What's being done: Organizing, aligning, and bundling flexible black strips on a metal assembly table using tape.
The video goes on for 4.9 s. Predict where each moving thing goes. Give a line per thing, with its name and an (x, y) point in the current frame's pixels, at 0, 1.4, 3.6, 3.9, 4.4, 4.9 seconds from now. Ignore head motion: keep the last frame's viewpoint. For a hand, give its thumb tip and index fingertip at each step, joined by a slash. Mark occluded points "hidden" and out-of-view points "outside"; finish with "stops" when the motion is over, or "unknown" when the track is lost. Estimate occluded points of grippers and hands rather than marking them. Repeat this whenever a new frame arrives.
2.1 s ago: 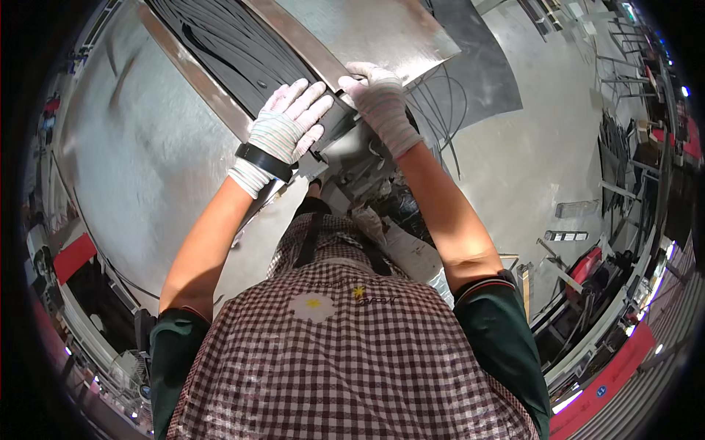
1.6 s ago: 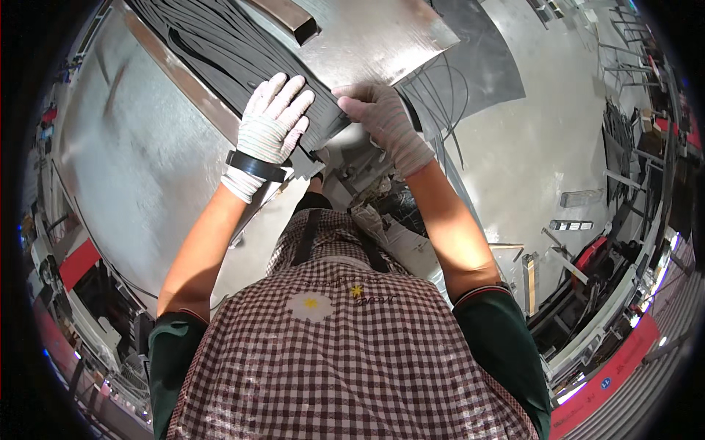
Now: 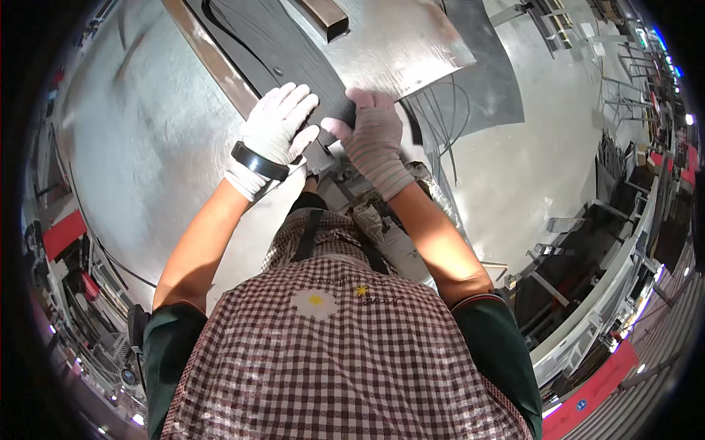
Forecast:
bundle of black strips: (253, 33) (258, 31) (247, 48) (248, 49) (248, 57) (243, 46)
left hand: (310, 127)/(313, 96) (310, 127)/(327, 93) (287, 123)/(280, 124) (287, 132)/(277, 128) (272, 133)/(269, 123) (299, 108)/(316, 77)
right hand: (329, 125)/(350, 93) (345, 135)/(358, 110) (317, 117)/(327, 87) (319, 117)/(332, 88) (315, 122)/(332, 88) (310, 135)/(320, 90)

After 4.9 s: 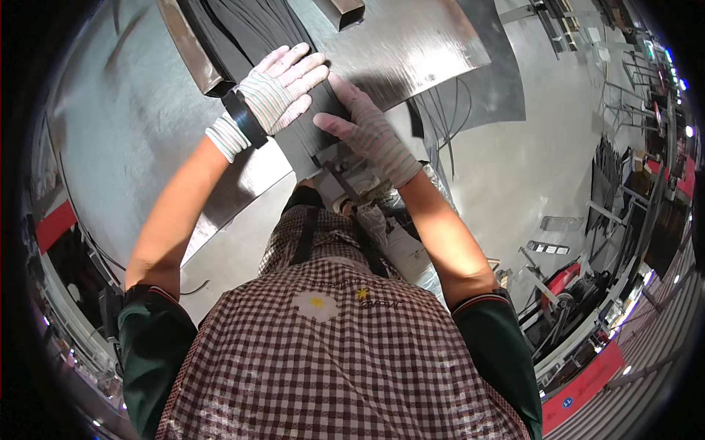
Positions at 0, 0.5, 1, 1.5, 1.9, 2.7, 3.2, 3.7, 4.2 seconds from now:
bundle of black strips: (245, 27) (251, 13) (242, 16) (256, 44) (255, 60) (242, 70) stops
left hand: (302, 97)/(322, 64) (304, 101)/(336, 65) (303, 88)/(330, 74) (239, 131)/(225, 94) (287, 163)/(281, 139) (251, 176)/(265, 161) (256, 175)/(275, 154) (259, 171)/(280, 148) (260, 169)/(283, 148)
right hand: (314, 126)/(326, 78) (322, 145)/(345, 111) (321, 138)/(340, 104) (326, 131)/(340, 102) (324, 133)/(336, 104) (317, 141)/(330, 104) (318, 143)/(330, 108) stops

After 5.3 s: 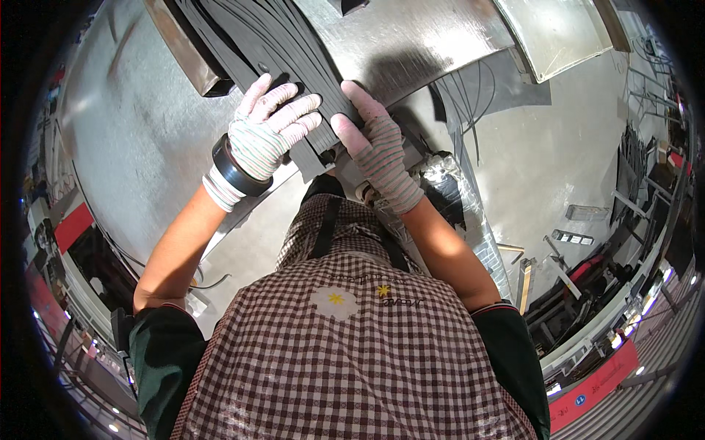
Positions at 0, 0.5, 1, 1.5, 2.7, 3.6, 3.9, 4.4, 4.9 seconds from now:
bundle of black strips: (251, 38) (251, 32) (243, 19) (232, 1) outside outside outside hidden hidden
square metal tube: (180, 44) (180, 44) (180, 44) (180, 44) (156, 19) (161, 17) (172, 11) outside outside
square metal tube: (349, 5) (349, 5) (349, 5) outside outside outside outside outside outside
left hand: (289, 141)/(314, 115) (295, 127)/(326, 105) (293, 127)/(319, 102) (240, 114)/(205, 102) (274, 121)/(223, 94) (207, 87)/(171, 78) (204, 102)/(169, 84) (227, 317)/(220, 309) (193, 357)/(189, 352)
right hand: (337, 123)/(346, 91) (338, 122)/(347, 90) (340, 126)/(349, 94) outside (308, 53)/(306, 3) (246, 25)/outside (240, 41)/(258, 0) (191, 271)/(181, 265) (132, 266)/(126, 255)

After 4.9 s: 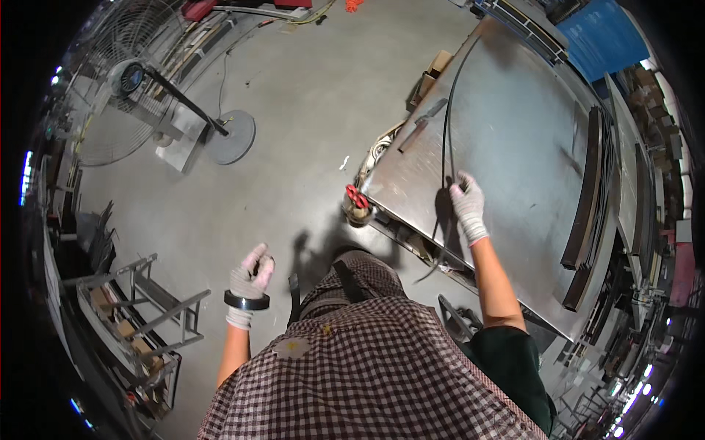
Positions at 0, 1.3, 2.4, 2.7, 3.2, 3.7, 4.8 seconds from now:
long rusty metal tube: hidden hidden hidden hidden (536, 161) (539, 127) (529, 40)
single black strip: (449, 126) (412, 53) hidden hidden hidden hidden hidden
left hand: (271, 262)/(263, 245) outside (488, 8)/(483, 8) (503, 27)/(501, 27) (520, 53)/(527, 61) (524, 61)/(530, 69) (553, 68)/(548, 64)
right hand: (454, 186)/(458, 173) (405, 56)/(407, 63) (532, 52)/(532, 60) (536, 86)/(538, 97) (529, 145)/(527, 153) (537, 119)/(534, 122) outside

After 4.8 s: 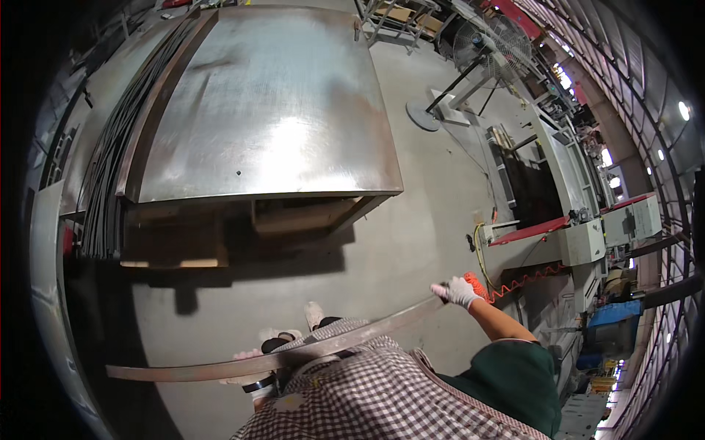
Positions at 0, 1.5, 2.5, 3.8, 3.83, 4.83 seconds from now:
bundle of black strips: (123, 115) (123, 115) (123, 115) (123, 115) (123, 115) (124, 141)
long rusty metal tube: (303, 354) (175, 273) (183, 254) (174, 227) (168, 226) (165, 196)
left hand: (225, 369)/(239, 362) (72, 269)/(76, 263) (71, 251)/(75, 242) (57, 219)/(67, 209) (54, 222)/(64, 211) (53, 209)/(63, 202)
right hand: (429, 296)/(442, 293) (475, 233)/(463, 229) (500, 239)/(486, 235) (484, 197)/(472, 198) (482, 196)/(470, 196) (478, 171)/(466, 170)

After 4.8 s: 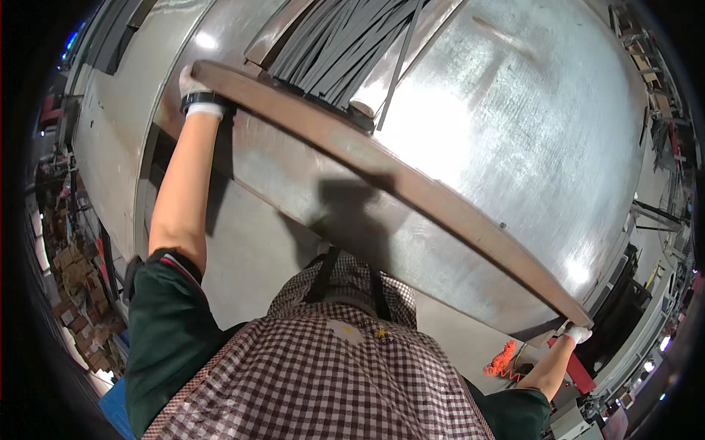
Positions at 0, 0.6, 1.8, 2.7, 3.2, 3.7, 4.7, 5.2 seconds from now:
bundle of black strips: (352, 33) (352, 32) (352, 32) (473, 42) (464, 77) (464, 77) (470, 82) (473, 86)
square metal tube: (413, 38) (413, 38) (413, 38) (510, 63) (507, 103) stops
square metal tube: (281, 24) (281, 24) outside outside (448, 35) (422, 60) stops
long rusty metal tube: (397, 178) (390, 160) (438, 231) (438, 231) (438, 231) (438, 221) (439, 190) (398, 239)
left hand: (189, 66)/(211, 57) (186, 59)/(206, 54) outside (417, 81)/(414, 35) (428, 79)/(427, 36) (289, 153)/(309, 91) (298, 110)/(310, 74) (262, 167)/(271, 135)
right hand: (592, 328)/(589, 314) (590, 314)/(585, 302) (449, 29)/(475, 36) (488, 110)/(505, 103) (524, 151)/(535, 141) (527, 303)/(560, 283) (529, 292)/(548, 283) (504, 322)/(520, 311)

